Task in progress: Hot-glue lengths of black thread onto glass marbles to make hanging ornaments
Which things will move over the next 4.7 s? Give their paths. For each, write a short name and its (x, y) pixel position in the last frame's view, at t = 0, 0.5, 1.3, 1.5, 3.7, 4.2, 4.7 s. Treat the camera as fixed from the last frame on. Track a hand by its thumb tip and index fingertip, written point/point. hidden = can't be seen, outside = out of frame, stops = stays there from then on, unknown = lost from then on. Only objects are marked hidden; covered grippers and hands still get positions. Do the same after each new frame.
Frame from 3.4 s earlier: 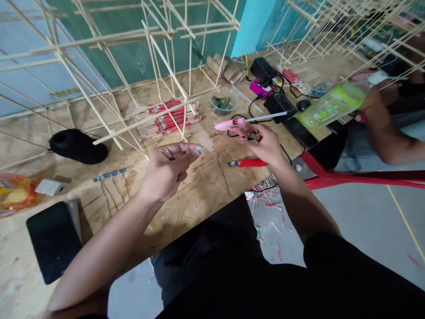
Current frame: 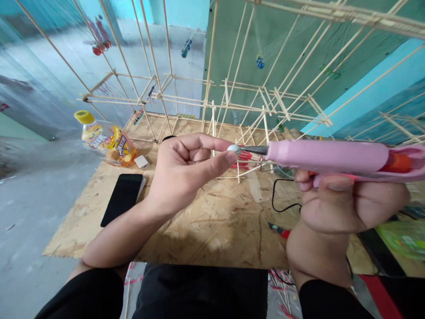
left hand: (249, 155)/(232, 152) (251, 152)/(233, 153) (253, 157)/(236, 157) (251, 155)/(236, 157) (264, 158)/(238, 161) (261, 154)/(237, 159) (260, 152)/(237, 159)
right hand: (320, 179)/(304, 173) (321, 178)/(304, 176) (322, 178)/(312, 164) (319, 179)/(311, 165) unknown

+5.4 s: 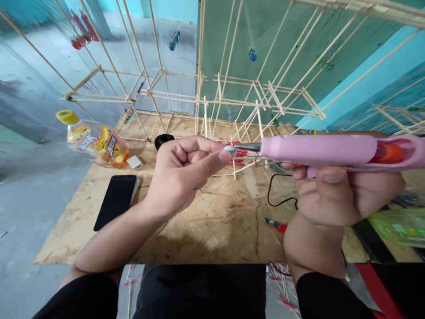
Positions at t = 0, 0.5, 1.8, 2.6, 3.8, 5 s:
white marble with black thread: (230, 150) (229, 149) (228, 148) (194, 133) (283, 212) (244, 178)
left hand: (250, 154)/(227, 159) (249, 151)/(225, 158) (250, 151)/(227, 156) (197, 134)/(194, 136) (299, 216)/(286, 219) unknown
right hand: (316, 167)/(310, 156) (317, 166)/(303, 163) (320, 168)/(306, 167) unknown

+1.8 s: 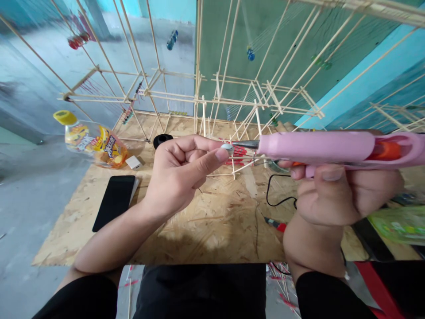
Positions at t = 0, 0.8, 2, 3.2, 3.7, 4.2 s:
pink hot glue gun: (330, 150) hidden hidden hidden (285, 185) (285, 185)
white marble with black thread: (226, 147) (186, 130) (286, 214) (243, 178) hidden hidden
left hand: (247, 150)/(225, 156) (195, 134)/(191, 135) (297, 215)/(285, 219) unknown

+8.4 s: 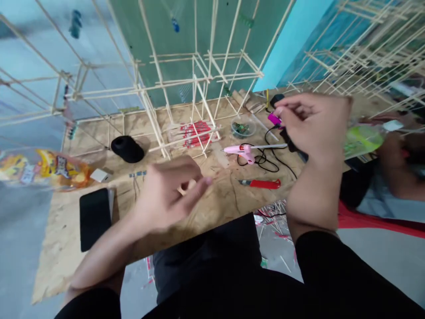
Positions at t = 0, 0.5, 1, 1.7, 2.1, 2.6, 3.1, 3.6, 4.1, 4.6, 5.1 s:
clear plastic tub of marbles: (242, 128) (253, 124) (270, 117) (207, 212) (205, 204) (201, 201) stops
left hand: (212, 176)/(201, 192) (230, 189)/(216, 198) (237, 202)/(231, 193) (207, 227)/(196, 195) (205, 220)/(194, 191) (201, 218)/(191, 192) (199, 217)/(190, 193) (198, 215)/(191, 193) (198, 217)/(191, 197) stops

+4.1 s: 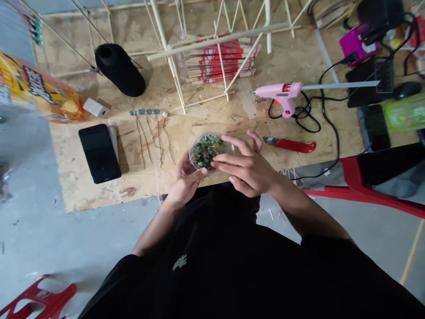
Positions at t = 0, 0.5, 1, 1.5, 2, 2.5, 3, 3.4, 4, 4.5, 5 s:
right hand: (229, 177)/(212, 166) (223, 171)/(211, 158) (225, 172)/(212, 162) (224, 159)/(216, 145) (224, 160)/(214, 153) (219, 159)/(210, 150) (231, 157)/(223, 154) (228, 159)/(218, 155) (224, 161)/(219, 158) (225, 159)/(221, 160) (228, 153)/(224, 154)

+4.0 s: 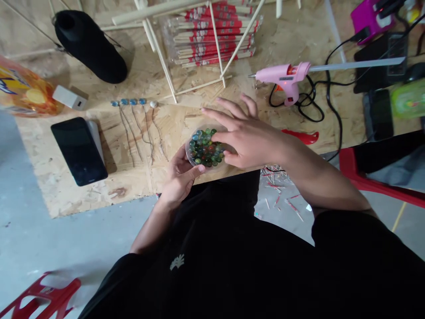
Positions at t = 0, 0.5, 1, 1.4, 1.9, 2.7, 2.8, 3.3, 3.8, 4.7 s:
right hand: (221, 156)/(215, 152) (222, 154)/(218, 155) (225, 147)/(221, 148) (225, 146)/(217, 145) (221, 146)/(209, 149) (222, 134)/(217, 139) (224, 133)/(220, 136) (212, 148)/(205, 147) (211, 137)/(203, 149) (216, 142)/(212, 150)

